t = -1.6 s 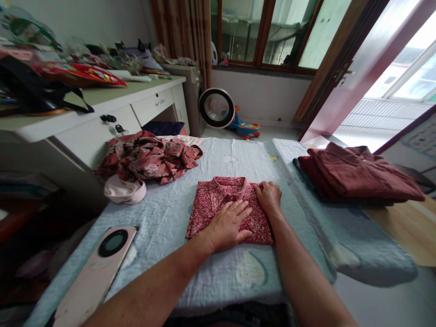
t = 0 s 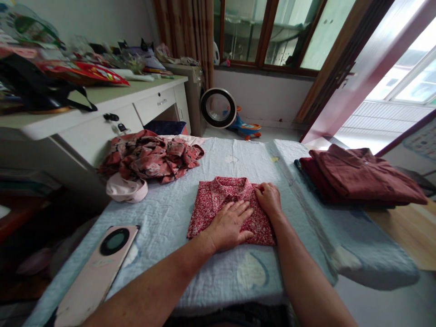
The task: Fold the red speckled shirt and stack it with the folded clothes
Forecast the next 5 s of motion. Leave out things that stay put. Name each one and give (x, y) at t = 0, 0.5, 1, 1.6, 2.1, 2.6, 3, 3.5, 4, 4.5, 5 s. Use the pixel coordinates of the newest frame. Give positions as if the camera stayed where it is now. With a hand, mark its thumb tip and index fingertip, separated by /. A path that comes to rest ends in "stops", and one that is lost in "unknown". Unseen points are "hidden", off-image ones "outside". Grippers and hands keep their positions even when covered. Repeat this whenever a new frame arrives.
right hand: (258, 189)/(258, 191) (262, 189)/(260, 189) (261, 189)/(260, 189) (260, 188)/(260, 189) (262, 189)/(260, 190) (262, 187)/(260, 188) (257, 191)/(259, 188) (262, 189)/(263, 186) (256, 195)/(253, 185) (247, 203)/(251, 191) (249, 208)/(245, 197)

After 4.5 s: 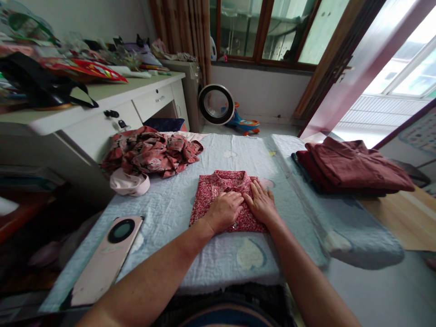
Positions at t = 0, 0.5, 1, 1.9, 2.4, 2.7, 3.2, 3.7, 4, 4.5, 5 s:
left hand: (243, 208)/(245, 201) (243, 207)/(244, 203) (239, 207)/(243, 204) (204, 188)/(207, 184) (231, 210)/(233, 202) (235, 214)/(239, 204) (236, 219)/(237, 204) (234, 215)/(238, 204) (235, 214)/(238, 204) (233, 213)/(239, 205) (235, 217)/(238, 214)

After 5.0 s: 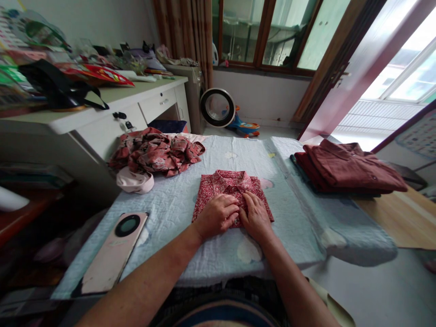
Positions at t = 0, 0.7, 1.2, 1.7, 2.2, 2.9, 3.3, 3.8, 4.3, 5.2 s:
left hand: (236, 214)/(239, 211) (232, 207)/(234, 207) stops
right hand: (242, 207)/(242, 194) (244, 206)/(242, 194) (242, 207)/(240, 196) (242, 205)/(243, 195) (247, 203)/(242, 195) (242, 205)/(242, 195) (251, 206)/(242, 195) (251, 207)/(245, 194) (244, 204)/(244, 194) (247, 203)/(244, 194)

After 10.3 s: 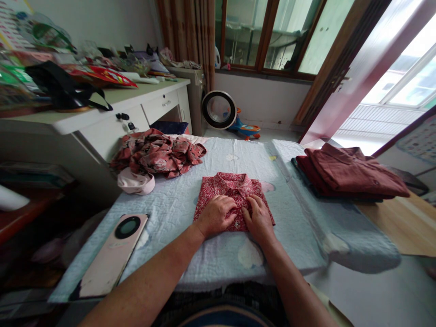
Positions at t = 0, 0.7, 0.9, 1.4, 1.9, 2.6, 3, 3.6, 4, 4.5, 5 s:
left hand: (235, 215)/(237, 210) (235, 215)/(237, 211) (235, 215)/(237, 211) (235, 215)/(237, 210) (235, 215)/(237, 211) (235, 215)/(237, 210) (234, 216)/(236, 210) (206, 189)/(202, 183) (206, 191)/(197, 190) (210, 193)/(210, 192) (214, 195)/(216, 185)
right hand: (245, 207)/(245, 198) (251, 211)/(245, 198) (253, 210)/(244, 197) (246, 206)/(245, 198) (252, 209)/(245, 198) (252, 210)/(247, 195) (250, 208)/(252, 194) (252, 207)/(254, 194) (265, 202)/(268, 198) (262, 200)/(260, 201) (255, 196)/(256, 195)

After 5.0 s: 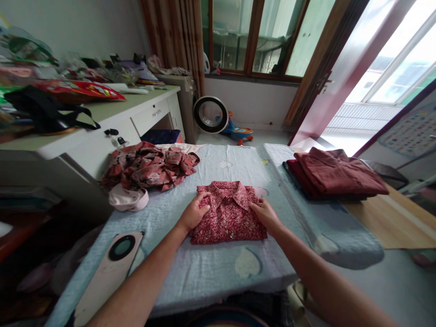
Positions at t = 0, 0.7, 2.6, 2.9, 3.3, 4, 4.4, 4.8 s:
red speckled shirt: (228, 213) (248, 205) (336, 171) stops
left hand: (209, 206)/(211, 195) (231, 199)/(229, 177) (343, 170)/(334, 158) (334, 179)/(321, 165) (316, 173)/(309, 162) (214, 191)/(211, 182) (208, 193)/(207, 186) (172, 182)/(163, 171)
right hand: (249, 204)/(250, 202) (263, 197)/(256, 190) (343, 152)/(341, 147) (324, 161)/(323, 156) (324, 160)/(324, 156) (279, 158)/(279, 150) (236, 185)/(233, 180) (234, 188)/(232, 185)

